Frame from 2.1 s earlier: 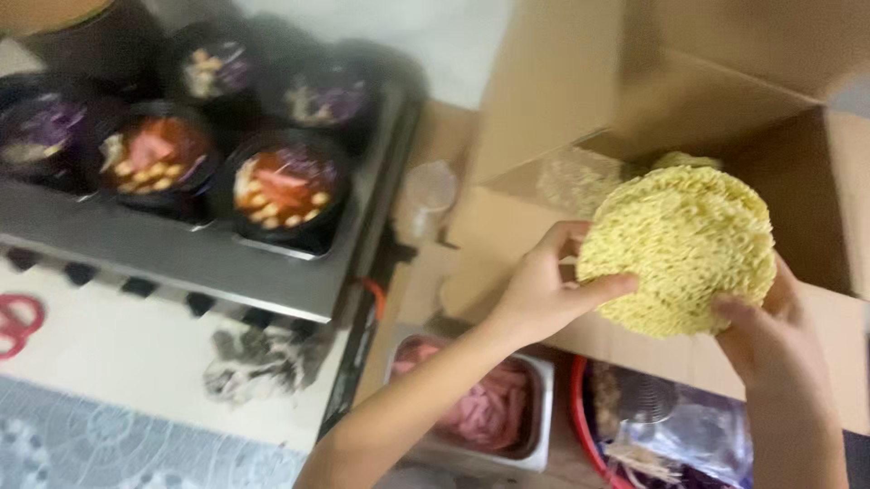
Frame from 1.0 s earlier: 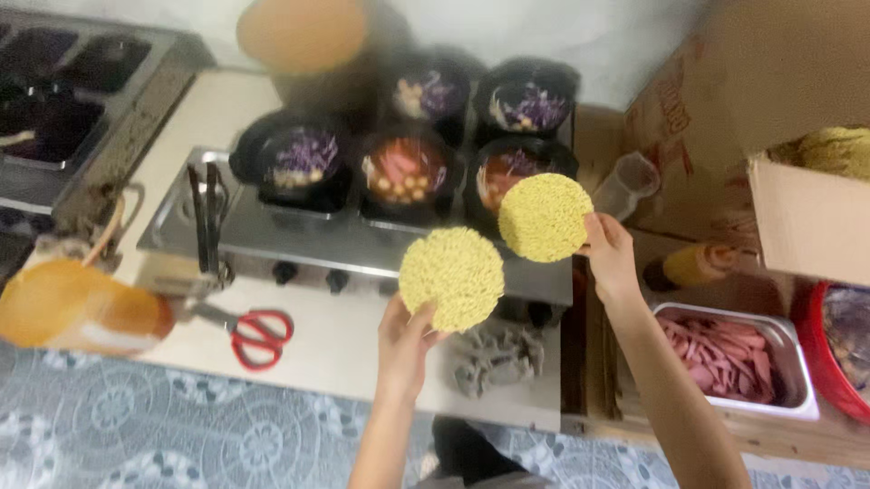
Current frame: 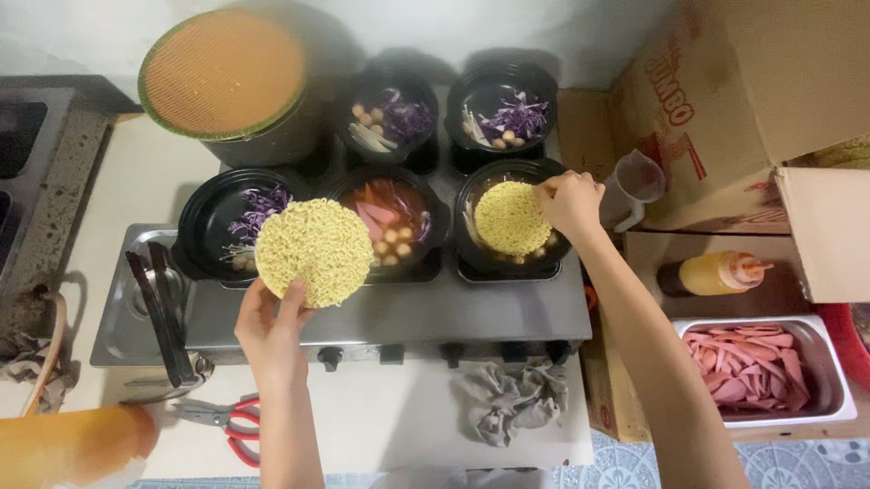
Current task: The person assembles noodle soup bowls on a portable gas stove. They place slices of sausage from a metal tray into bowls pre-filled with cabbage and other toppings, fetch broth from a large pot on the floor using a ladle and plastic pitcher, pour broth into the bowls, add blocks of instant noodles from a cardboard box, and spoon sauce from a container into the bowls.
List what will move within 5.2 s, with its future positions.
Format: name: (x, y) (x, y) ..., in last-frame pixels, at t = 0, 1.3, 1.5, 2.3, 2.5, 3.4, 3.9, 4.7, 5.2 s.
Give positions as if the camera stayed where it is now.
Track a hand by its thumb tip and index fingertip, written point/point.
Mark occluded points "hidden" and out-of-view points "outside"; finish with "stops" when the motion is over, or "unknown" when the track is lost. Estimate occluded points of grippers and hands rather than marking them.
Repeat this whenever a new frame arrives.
round instant noodle block: (314, 253) (372, 206) (356, 205) (386, 213) stops
orange plastic pitcher: (68, 448) (68, 448) (68, 448) (40, 428) (32, 411) (10, 419) stops
metal tongs: (163, 315) (163, 315) (163, 315) (163, 315) (163, 315) (204, 269) (199, 301) (202, 311) (218, 302)
rectangular steel lid: (143, 296) (143, 296) (143, 296) (143, 296) (143, 296) (143, 296) (165, 281) (84, 264) (85, 281)
left hand: (299, 283)/(285, 266) (370, 248)/(370, 249) (357, 292)/(356, 295) (159, 460)/(155, 455) (143, 457)/(140, 451) (197, 377)/(195, 368) (193, 295)/(193, 295) (112, 262)/(115, 266) (117, 281)/(120, 278)
right hand: (538, 193)/(544, 199) (406, 233)/(400, 226) (366, 226)/(357, 216) (144, 453)/(146, 429) (118, 458)/(122, 435) (240, 316)/(259, 295) (244, 346)/(252, 342) (245, 354)/(254, 332) (254, 319)/(262, 315)

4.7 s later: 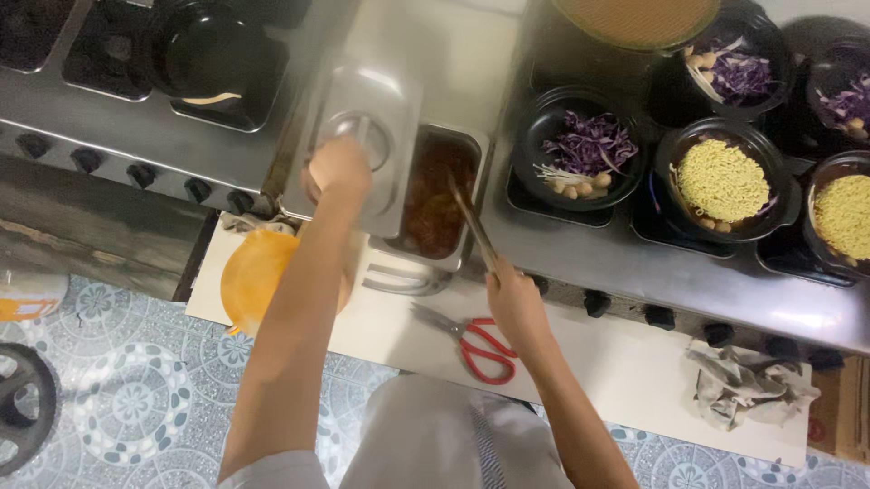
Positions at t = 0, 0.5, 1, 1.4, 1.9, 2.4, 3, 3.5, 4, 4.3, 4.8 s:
metal tongs: (474, 227) (468, 220) (472, 228) (492, 222) (508, 222) (512, 239) (749, 292) (853, 293) (823, 276) (787, 263) (784, 269)
rectangular steel lid: (353, 147) (351, 165) (366, 165) (367, 164) (379, 162) (378, 153) (505, 154) (615, 199) (627, 226) (631, 232) (624, 238)
clump of kimchi: hidden hidden hidden (450, 176) (460, 156) (472, 166) (681, 165) (742, 203) (718, 193) (711, 190) (703, 197)
left hand: (355, 150)/(351, 155) (354, 171)/(352, 169) (369, 170)/(365, 174) (365, 162)/(362, 169) (387, 166)/(369, 173) (385, 160)/(366, 163) (498, 162)/(474, 162) (583, 203)/(562, 205) (584, 231)/(565, 235) (586, 237)/(567, 242) (580, 242)/(562, 249)
right hand: (490, 278)/(494, 259) (484, 245)/(489, 243) (500, 255)/(501, 250) (517, 262)/(523, 258) (528, 269)/(528, 251) (528, 289)/(527, 288) (722, 359)/(722, 329) (833, 360)/(834, 329) (803, 323)/(811, 298) (771, 316)/(787, 288) (790, 317)/(785, 283)

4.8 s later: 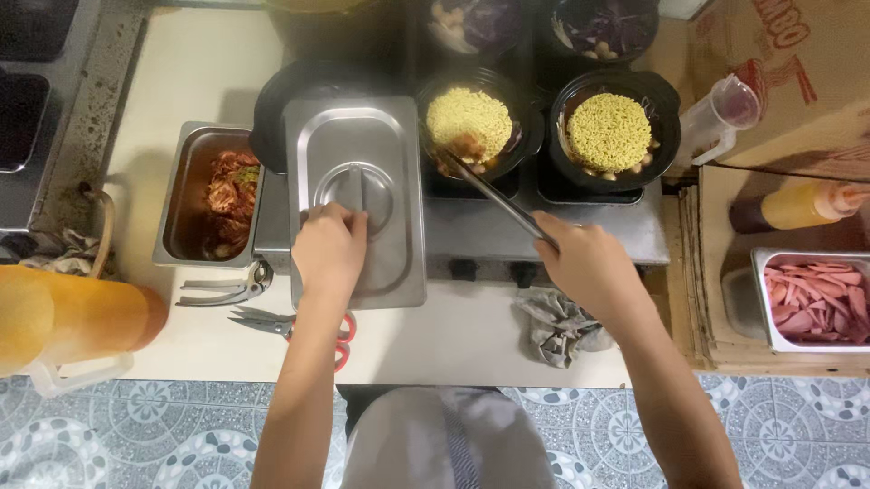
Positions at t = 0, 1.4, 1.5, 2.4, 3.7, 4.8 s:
metal tongs: (496, 197) (507, 190) (512, 181) (388, 195) (278, 216) (275, 229)
rectangular steel lid: (355, 200) (351, 206) (347, 207) (186, 195) (132, 178) (133, 183)
left hand: (362, 214)/(349, 225) (356, 220)/(344, 230) (354, 222)/(342, 231) (193, 209)/(185, 222) (143, 184)/(131, 198) (140, 188)/(132, 201)
right hand: (541, 243)/(537, 212) (553, 232)/(549, 199) (560, 229)/(553, 195) (433, 253)/(443, 225) (301, 237)/(307, 231) (300, 252)/(312, 249)

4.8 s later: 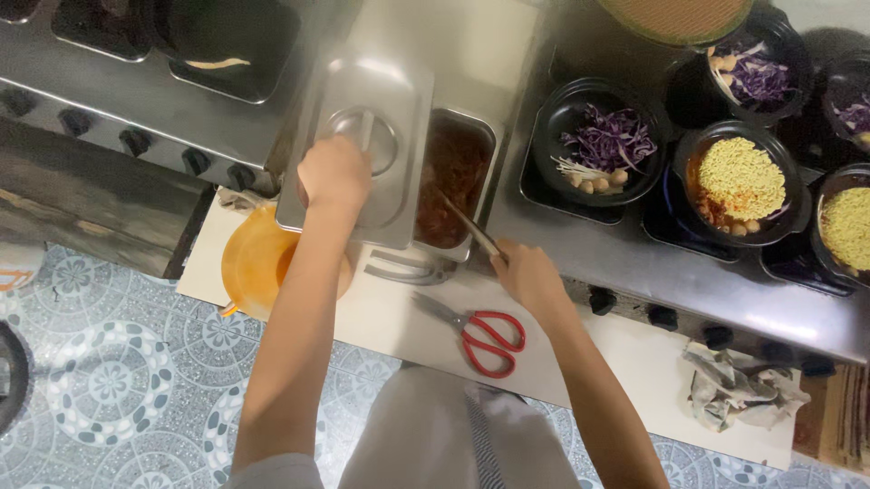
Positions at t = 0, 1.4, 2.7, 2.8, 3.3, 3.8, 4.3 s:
metal tongs: (470, 225) (511, 198) outside outside outside outside outside
rectangular steel lid: (357, 147) (367, 148) (746, 273) (750, 270) (739, 258) (716, 254) (591, 229)
clump of kimchi: hidden (455, 134) outside outside (838, 250) (837, 236) (837, 236)
left hand: (365, 154)/(349, 164) (377, 153)/(356, 163) (699, 275)/(675, 272) (703, 273)/(679, 270) (695, 260)/(669, 255) (669, 257)/(646, 256) (562, 236)/(542, 239)
right hand: (493, 256)/(498, 254) (531, 259)/(538, 229) outside outside outside (861, 344)/outside outside

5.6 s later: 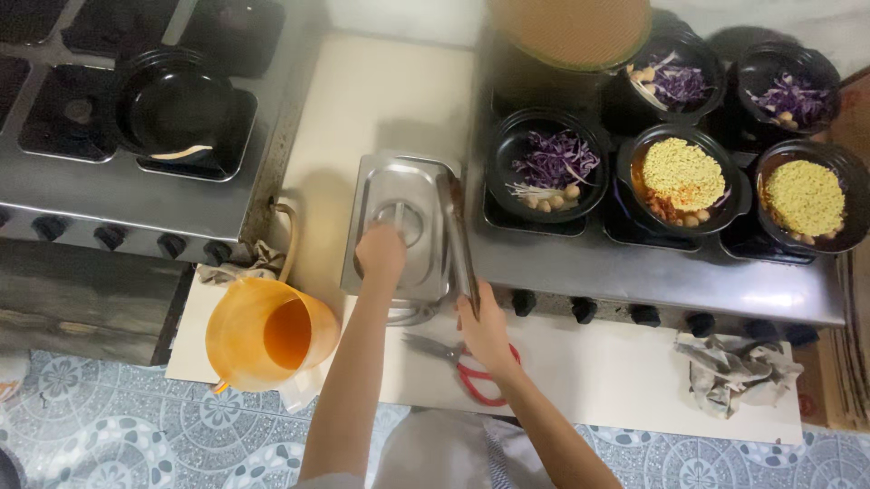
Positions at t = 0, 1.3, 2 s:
metal tongs: (459, 244) (426, 255) (454, 284)
rectangular steel lid: (401, 225) (416, 238) (416, 238)
left hand: (400, 228)/(390, 235) (423, 281)/(416, 277) (545, 343)/(587, 360)
right hand: (462, 299)/(466, 278) (427, 303)/(439, 279) (549, 435)/(559, 417)

